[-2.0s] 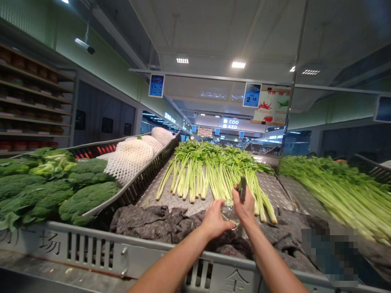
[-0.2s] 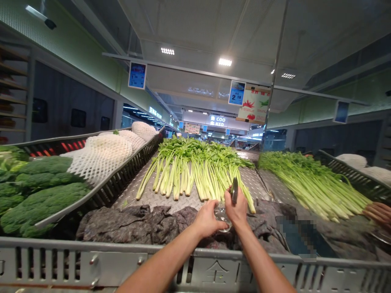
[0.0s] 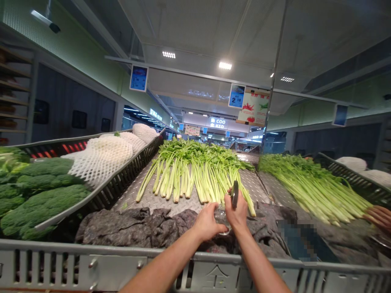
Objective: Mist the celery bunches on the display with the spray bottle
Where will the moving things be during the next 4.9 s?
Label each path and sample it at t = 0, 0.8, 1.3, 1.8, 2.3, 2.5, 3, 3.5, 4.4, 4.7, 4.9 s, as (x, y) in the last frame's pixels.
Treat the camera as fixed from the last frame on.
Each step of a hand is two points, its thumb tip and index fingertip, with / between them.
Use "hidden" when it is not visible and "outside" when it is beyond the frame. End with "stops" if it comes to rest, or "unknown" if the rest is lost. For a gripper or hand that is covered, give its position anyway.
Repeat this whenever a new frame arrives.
clear spray bottle with black trigger head: (225, 212) (222, 214) (218, 204) (213, 205) (212, 207) (212, 206) (212, 206) (213, 206) stops
left hand: (227, 230)/(220, 206) (198, 200)/(193, 183) (217, 224)/(209, 199) (215, 227)/(206, 201) (214, 227)/(205, 201) (213, 226)/(205, 201) (212, 227)/(206, 203) (213, 225)/(204, 199) (213, 228)/(202, 196) (199, 181)/(185, 162) (181, 148)/(168, 135)
right hand: (228, 195)/(229, 191) (225, 195)/(227, 192) (219, 186)/(220, 183) (214, 189)/(215, 185) (214, 188)/(214, 184) (214, 189)/(214, 184) (211, 191)/(212, 186) (215, 188)/(217, 183) (214, 190)/(216, 184) (217, 189)/(218, 185) (218, 188)/(219, 184)

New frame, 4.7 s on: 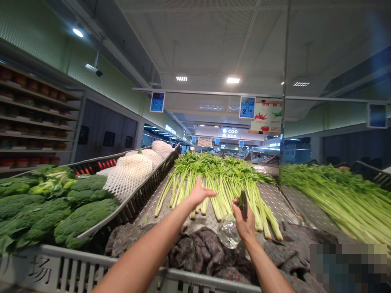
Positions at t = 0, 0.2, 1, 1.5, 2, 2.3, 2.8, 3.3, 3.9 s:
clear spray bottle with black trigger head: (232, 226) (233, 226) (244, 219) (243, 221) (245, 223) (244, 222) (244, 223) (244, 222) (241, 224)
left hand: (215, 195)/(200, 176) (196, 162)/(183, 150) (246, 240)/(235, 211) (244, 241)/(234, 212) (245, 240)/(235, 211) (245, 240)/(235, 211) (246, 242)/(234, 213) (246, 241)/(235, 212) (246, 246)/(236, 215)
right hand: (234, 204)/(235, 200) (236, 204)/(236, 199) (245, 202)/(247, 197) (244, 204)/(247, 197) (249, 203)/(252, 199) (249, 203)/(252, 199) (247, 204)/(250, 201) (247, 204)/(250, 201) (240, 206)/(241, 201)

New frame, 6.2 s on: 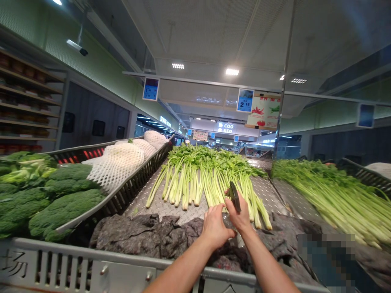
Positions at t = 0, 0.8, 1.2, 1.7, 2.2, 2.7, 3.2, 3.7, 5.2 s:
clear spray bottle with black trigger head: (229, 213) (229, 214) (218, 214) (192, 211) (189, 205) (205, 194) (221, 203) (240, 213) (238, 213)
left hand: (233, 233)/(227, 208) (229, 233)/(220, 204) (219, 233)/(213, 205) (196, 229)/(191, 204) (194, 222)/(190, 200) (210, 211)/(203, 185) (226, 222)/(217, 189) (245, 235)/(235, 197) (241, 234)/(231, 199)
right hand: (227, 198)/(226, 193) (228, 198)/(228, 194) (217, 198)/(217, 192) (192, 193)/(191, 190) (188, 188)/(187, 184) (205, 176)/(205, 175) (221, 183)/(221, 182) (241, 192)/(241, 190) (240, 194)/(241, 190)

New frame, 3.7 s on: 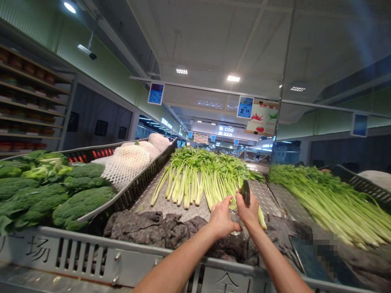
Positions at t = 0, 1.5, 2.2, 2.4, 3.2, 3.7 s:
clear spray bottle with black trigger head: (237, 212) (236, 212) (240, 210) (244, 214) (245, 216) (225, 203)
left hand: (242, 231)/(233, 198) (238, 231)/(230, 199) (241, 229)/(234, 203) (246, 232)/(239, 205) (251, 236)/(241, 207) (230, 219)/(222, 195)
right hand: (238, 193)/(239, 191) (238, 195)/(239, 191) (242, 194)/(243, 190) (247, 195)/(248, 192) (247, 197)/(246, 195) (227, 185)/(229, 183)

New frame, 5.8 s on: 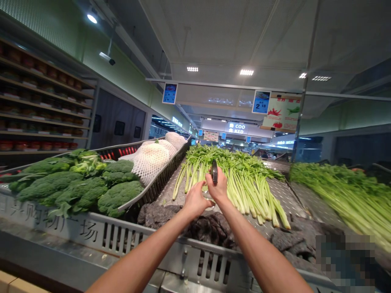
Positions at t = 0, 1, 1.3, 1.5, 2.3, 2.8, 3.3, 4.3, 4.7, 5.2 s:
clear spray bottle with black trigger head: (208, 189) (242, 199) (249, 201) (249, 202) (250, 203) (246, 204) (246, 205) stops
right hand: (209, 174)/(210, 172) (242, 186)/(244, 182) (252, 187)/(253, 184) (253, 188)/(254, 185) (255, 188)/(258, 186) (249, 189)/(251, 185) (247, 190)/(247, 187) (245, 190)/(245, 187) stops

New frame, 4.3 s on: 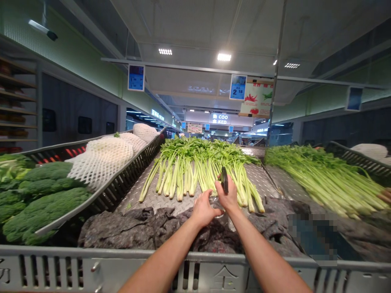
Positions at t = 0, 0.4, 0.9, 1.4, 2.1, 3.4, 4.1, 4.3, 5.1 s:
clear spray bottle with black trigger head: (218, 197) (216, 195) (217, 197) (218, 196) (222, 195) (223, 196) (217, 196) (216, 196) (214, 205)
right hand: (218, 181)/(219, 178) (216, 181)/(218, 176) (216, 183)/(216, 178) (219, 181)/(219, 176) (225, 179)/(227, 175) (226, 179)/(227, 177) (219, 181)/(223, 175) (216, 182)/(220, 174) (212, 182)/(213, 180)

